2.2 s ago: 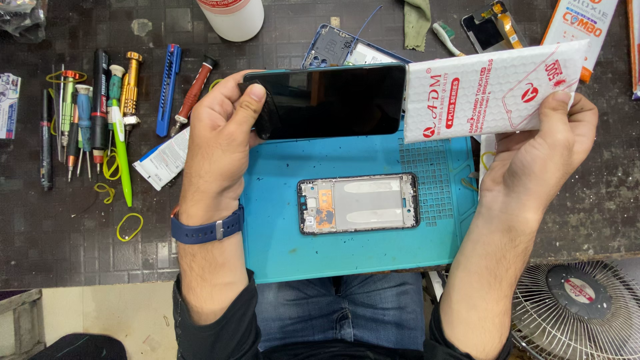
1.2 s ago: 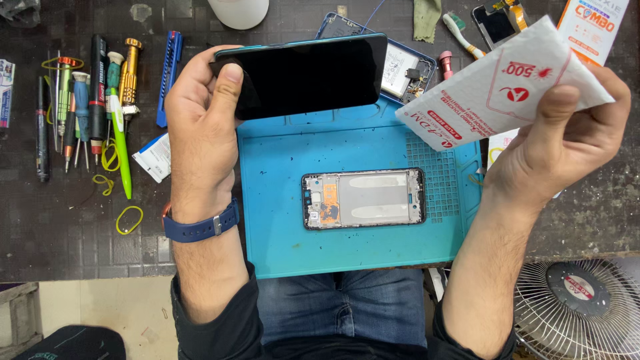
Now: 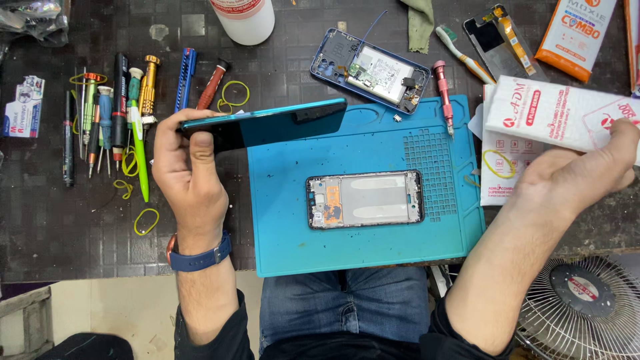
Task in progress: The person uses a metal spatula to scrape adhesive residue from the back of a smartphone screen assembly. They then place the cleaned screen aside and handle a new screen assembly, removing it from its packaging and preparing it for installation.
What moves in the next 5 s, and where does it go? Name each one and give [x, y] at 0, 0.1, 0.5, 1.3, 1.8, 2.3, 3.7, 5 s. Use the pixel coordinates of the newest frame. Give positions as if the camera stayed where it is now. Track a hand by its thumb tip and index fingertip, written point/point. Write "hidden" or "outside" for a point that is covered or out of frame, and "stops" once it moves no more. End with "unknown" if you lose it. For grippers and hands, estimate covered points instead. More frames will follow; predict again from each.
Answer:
teal smartphone with open back: [265, 124] [270, 128] [255, 120] [244, 119] [248, 117] [247, 117] [243, 113] [254, 118]
white ADM bubble-wrap sleeve: [562, 115] [560, 123] [540, 126] [539, 142] stops
blue phone housing with white battery: [369, 71] [369, 71] [369, 71] [367, 67] [363, 62] [351, 30] stops
left hand: [208, 132]/[207, 120] [212, 134]/[210, 122] [199, 131]/[199, 121] [181, 131]/[183, 119] [186, 130]/[189, 118] [187, 128]/[188, 118] [186, 133]/[179, 121] [197, 136]/[193, 122]
right hand: [619, 126]/[625, 116] [627, 137]/[631, 145] [592, 146]/outside [400, 115]/[421, 62] [395, 106]/[413, 52] [402, 66]/[415, 33] [363, 166]/[356, 154] [346, 164]/[350, 158]

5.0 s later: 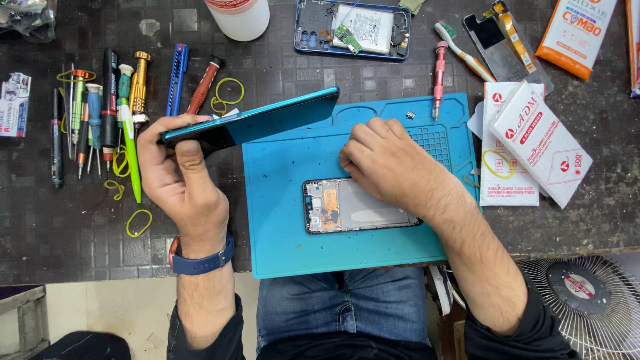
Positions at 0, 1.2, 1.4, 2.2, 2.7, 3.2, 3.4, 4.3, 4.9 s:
teal smartphone with open back: [252, 121] [249, 122] [255, 125] [241, 126] [368, 212] [389, 228] [401, 224] [440, 195] [422, 195]
silver phone frame with orange patch: [362, 204] [362, 204] [362, 201] [322, 184] [332, 179] [332, 179] [332, 179] [332, 179] [324, 188]
black motherboard cover plate: hidden hidden hidden hidden hidden [352, 229] [359, 232] [406, 164] [398, 161]
left hand: [193, 142]/[188, 126] [196, 142]/[187, 126] [200, 146]/[189, 129] [189, 158]/[177, 138] [314, 237]/[313, 226] [372, 277]/[387, 278] [353, 252]/[382, 259] [314, 228]/[274, 158] [317, 232]/[281, 164]
right hand: [347, 166]/[351, 160] [393, 204]/[401, 153] [388, 237]/[390, 168] [336, 213]/[341, 165] [479, 210]/[408, 182] [452, 207]/[437, 194] [464, 214]/[449, 186] [473, 235]/[499, 206] [425, 255]/[479, 221]

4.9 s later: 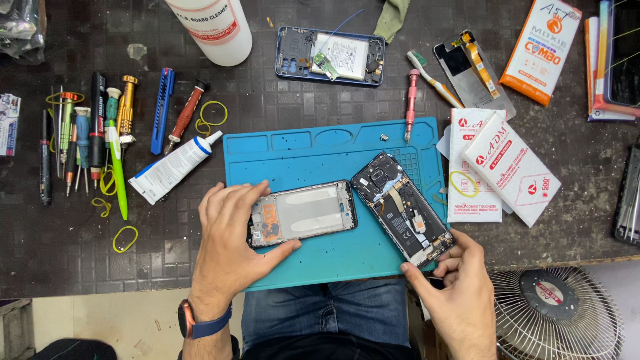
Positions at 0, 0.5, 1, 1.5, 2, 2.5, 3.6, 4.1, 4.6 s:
teal smartphone with open back: [402, 210] [392, 224] [401, 227] [398, 217] stops
black motherboard cover plate: [379, 178] [378, 183] [377, 180] [377, 184] [377, 184] [377, 184] [385, 178] [378, 152] [268, 157]
left hand: [300, 249]/[264, 185] [299, 251]/[272, 192] stops
right hand: [404, 268]/[456, 235] [382, 275]/[438, 258] [380, 273]/[438, 258] [416, 245]/[445, 223] [387, 170]/[382, 156] [391, 168]/[389, 152] [397, 143]/[395, 144] [403, 133]/[398, 130] [340, 161]/[334, 148]

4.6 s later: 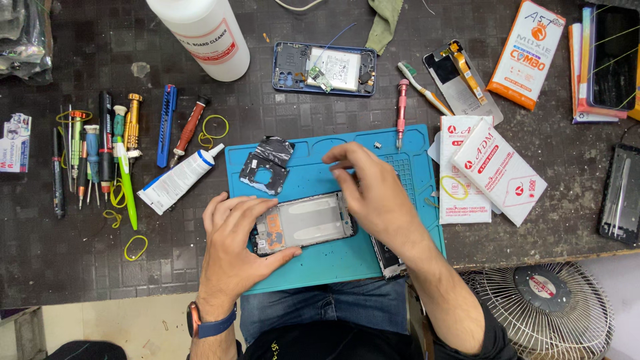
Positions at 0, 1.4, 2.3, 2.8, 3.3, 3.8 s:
teal smartphone with open back: [386, 255] [386, 226] [385, 244] [369, 247] stops
left hand: [300, 255]/[273, 203] [298, 254]/[275, 208] [343, 268]/[341, 215] [316, 213]/[388, 206] [331, 220]/[380, 213] [332, 221]/[378, 214]
right hand: [337, 170]/[331, 158] [374, 259]/[419, 216] [370, 279]/[418, 232] [354, 274]/[398, 231] [370, 240]/[371, 227] [366, 240]/[364, 225]

